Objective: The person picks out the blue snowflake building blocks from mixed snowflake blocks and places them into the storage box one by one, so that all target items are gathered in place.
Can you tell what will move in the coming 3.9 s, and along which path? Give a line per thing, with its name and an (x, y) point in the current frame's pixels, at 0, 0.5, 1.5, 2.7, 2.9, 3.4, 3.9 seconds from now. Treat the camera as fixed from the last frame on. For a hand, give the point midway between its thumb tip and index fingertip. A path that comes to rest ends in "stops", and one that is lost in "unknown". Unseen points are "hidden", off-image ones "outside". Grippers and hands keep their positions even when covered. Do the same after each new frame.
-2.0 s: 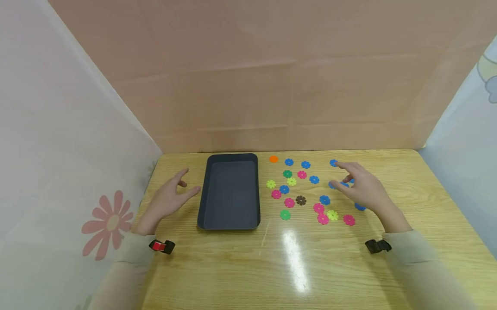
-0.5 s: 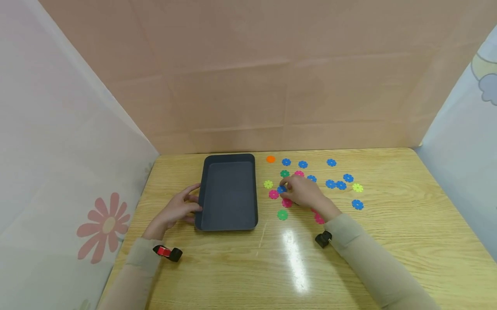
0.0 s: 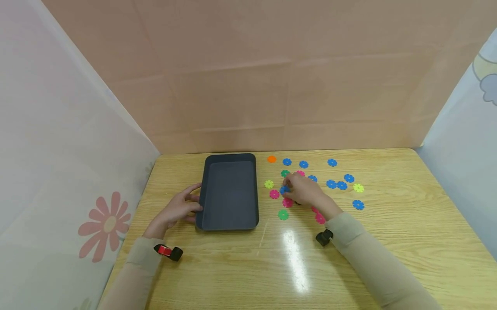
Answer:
blue snowflake block: (284, 189) (282, 186) (229, 208) (226, 213) stops
right hand: (287, 193) (285, 187) (232, 207) (227, 209) (228, 204) (239, 186) (263, 163)

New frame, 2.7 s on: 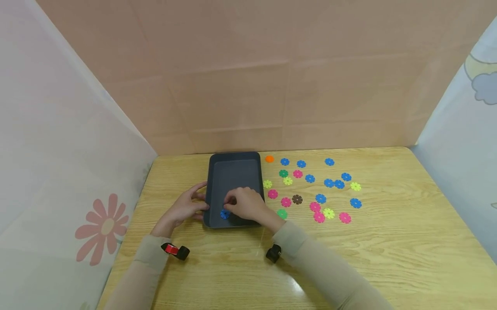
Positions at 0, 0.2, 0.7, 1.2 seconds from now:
right hand: (226, 209) (228, 205) (239, 186) (261, 163)

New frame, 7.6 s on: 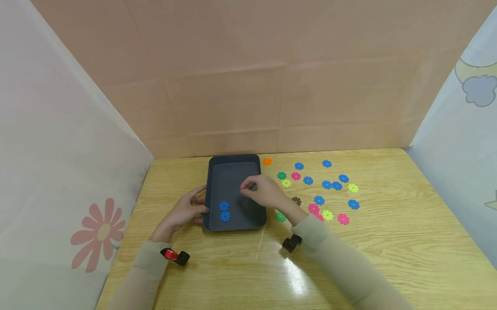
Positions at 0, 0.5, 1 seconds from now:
right hand: (244, 194) (272, 182) (301, 175)

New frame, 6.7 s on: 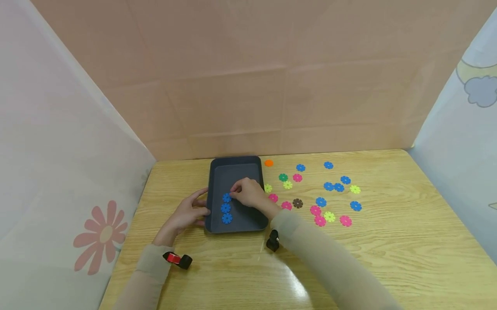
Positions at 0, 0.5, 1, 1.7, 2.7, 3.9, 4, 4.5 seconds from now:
blue snowflake block: (301, 168) (301, 168) (301, 168) hidden (302, 167) (299, 170) (297, 169) (275, 170)
right hand: (233, 196) (235, 193) (257, 184) (290, 166) (307, 168) (307, 168) (305, 167) (282, 169)

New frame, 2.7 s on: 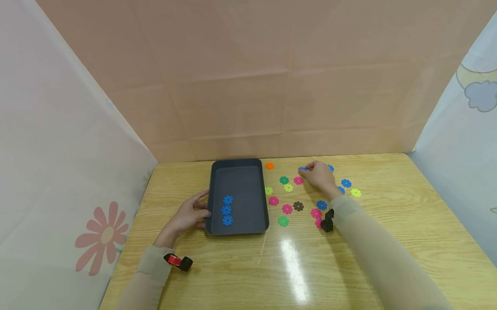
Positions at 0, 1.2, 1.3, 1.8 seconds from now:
blue snowflake block: (303, 170) (300, 172) (297, 171) (275, 172)
right hand: (308, 171) (308, 171) (306, 170) (283, 171)

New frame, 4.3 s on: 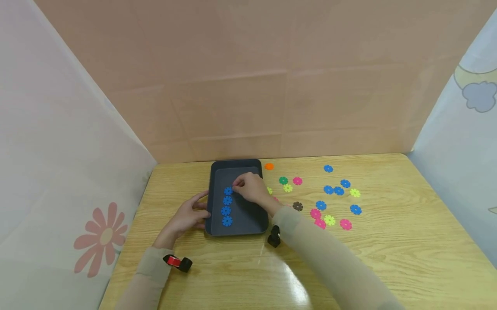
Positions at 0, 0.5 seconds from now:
right hand: (235, 189) (247, 185)

